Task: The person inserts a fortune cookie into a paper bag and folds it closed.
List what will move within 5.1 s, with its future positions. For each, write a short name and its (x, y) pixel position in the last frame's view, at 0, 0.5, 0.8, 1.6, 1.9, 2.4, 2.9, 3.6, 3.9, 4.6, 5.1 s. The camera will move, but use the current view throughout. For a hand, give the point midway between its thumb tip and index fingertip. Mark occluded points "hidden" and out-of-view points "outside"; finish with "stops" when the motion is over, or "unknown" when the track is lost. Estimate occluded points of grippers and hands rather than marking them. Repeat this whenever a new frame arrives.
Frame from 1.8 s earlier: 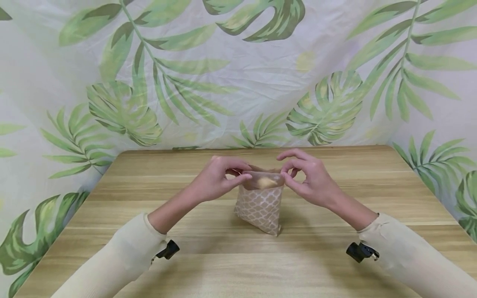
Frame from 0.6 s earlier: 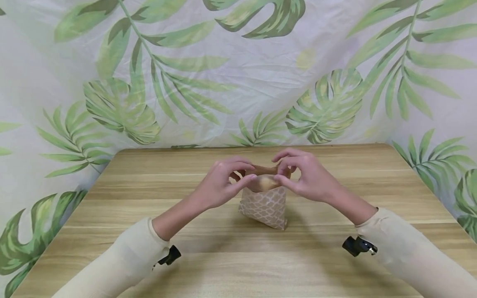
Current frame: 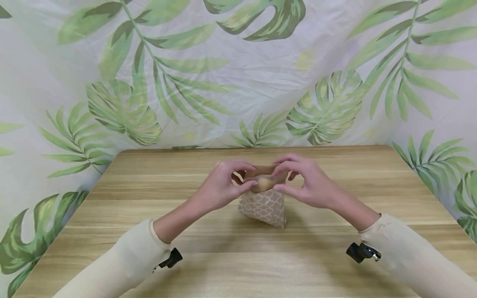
left hand: (248, 178) (250, 187) (245, 189) (244, 196) (244, 197) (246, 195) (249, 180) (244, 174) (244, 175) (245, 174) (243, 171)
right hand: (264, 183) (265, 181) (264, 180) (261, 185) (260, 187) (258, 184) (258, 169) (257, 165) (253, 172) (256, 168) (257, 168)

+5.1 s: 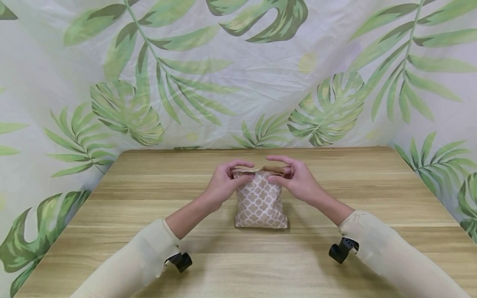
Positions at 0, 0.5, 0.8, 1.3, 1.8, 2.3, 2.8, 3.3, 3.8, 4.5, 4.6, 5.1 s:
left hand: (245, 171) (246, 174) (246, 172) (244, 172) (244, 175) (246, 180) (249, 181) (248, 177) (250, 178) (247, 176) (247, 176) (261, 174)
right hand: (259, 168) (259, 166) (258, 164) (261, 169) (264, 175) (266, 177) (266, 176) (262, 173) (261, 178) (266, 176) stops

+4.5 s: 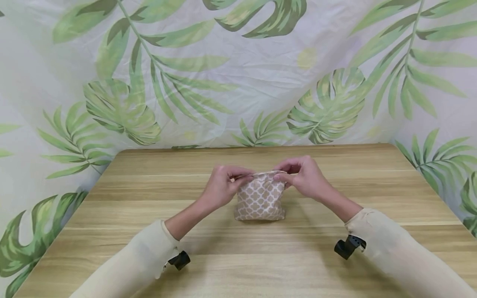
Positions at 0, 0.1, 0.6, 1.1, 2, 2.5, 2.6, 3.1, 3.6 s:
patterned brown paper bag: (260, 197) (260, 197) (262, 198) (261, 198) (265, 204) (265, 211) (265, 212) (264, 216) (265, 217)
left hand: (245, 176) (245, 176) (259, 174) (263, 175) (248, 178) (243, 180) (243, 181) (243, 186) (243, 189)
right hand: (265, 175) (265, 176) (266, 173) (266, 173) (269, 173) (266, 178) (266, 180) (264, 188) (264, 189)

